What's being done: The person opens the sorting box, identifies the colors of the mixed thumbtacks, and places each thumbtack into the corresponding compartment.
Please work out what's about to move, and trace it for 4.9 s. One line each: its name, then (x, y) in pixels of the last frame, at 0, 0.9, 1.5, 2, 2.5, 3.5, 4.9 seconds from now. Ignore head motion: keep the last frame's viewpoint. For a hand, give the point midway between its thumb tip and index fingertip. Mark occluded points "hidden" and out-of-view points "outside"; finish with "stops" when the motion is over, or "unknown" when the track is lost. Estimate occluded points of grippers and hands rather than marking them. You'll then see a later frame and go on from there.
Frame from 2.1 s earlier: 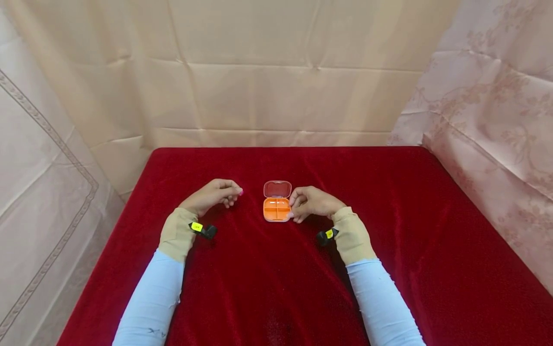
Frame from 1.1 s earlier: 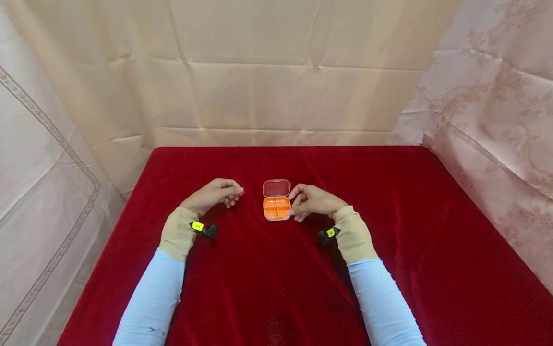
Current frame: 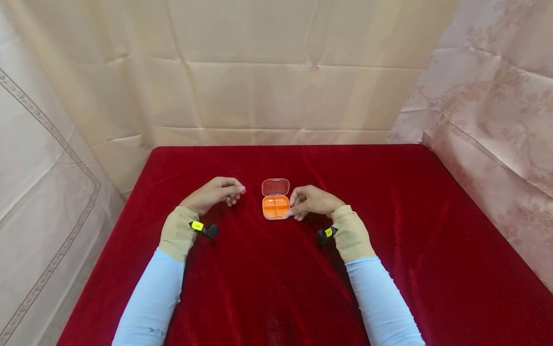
pink thumbtack: (244, 191) (249, 194) (251, 196) (253, 197) (254, 198) (258, 200) (265, 202)
left hand: (245, 192) (249, 195) (251, 196) (253, 196) (255, 197) (259, 200) (265, 203)

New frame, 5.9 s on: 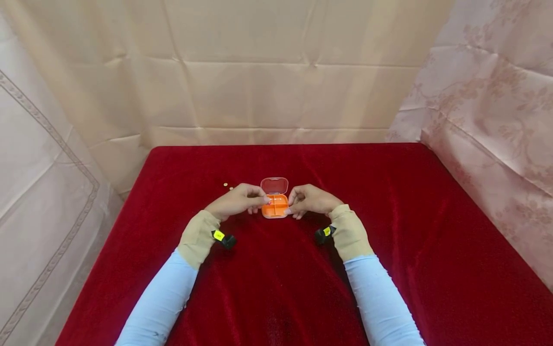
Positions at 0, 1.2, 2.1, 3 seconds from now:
pink thumbtack: (269, 202) (276, 203) (280, 208) (277, 212)
left hand: (269, 203) (277, 203) (280, 208) (226, 178)

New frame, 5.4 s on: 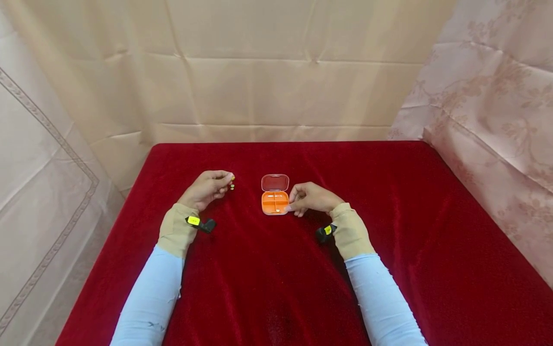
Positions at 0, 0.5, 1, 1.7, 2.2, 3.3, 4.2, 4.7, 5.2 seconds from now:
yellow thumbtack: (233, 178) (235, 180) (238, 182) (239, 182) (240, 183) (243, 185) (245, 185) stops
left hand: (235, 178) (237, 180) (240, 182) (241, 182) (241, 183) (244, 184) (247, 185) stops

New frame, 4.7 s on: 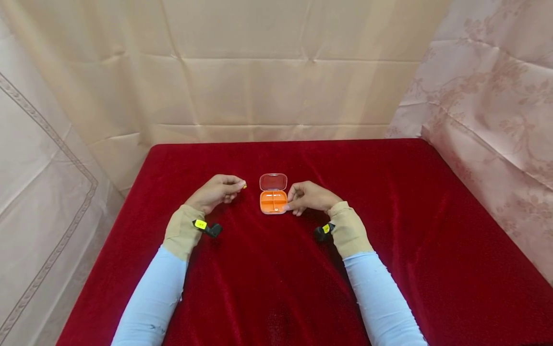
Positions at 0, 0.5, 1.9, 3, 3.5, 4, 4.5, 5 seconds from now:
yellow thumbtack: (245, 185) (246, 186) (251, 189) (257, 193) (260, 194) (261, 194) stops
left hand: (246, 186) (247, 186) (251, 188) (258, 193) (261, 194) (263, 195) stops

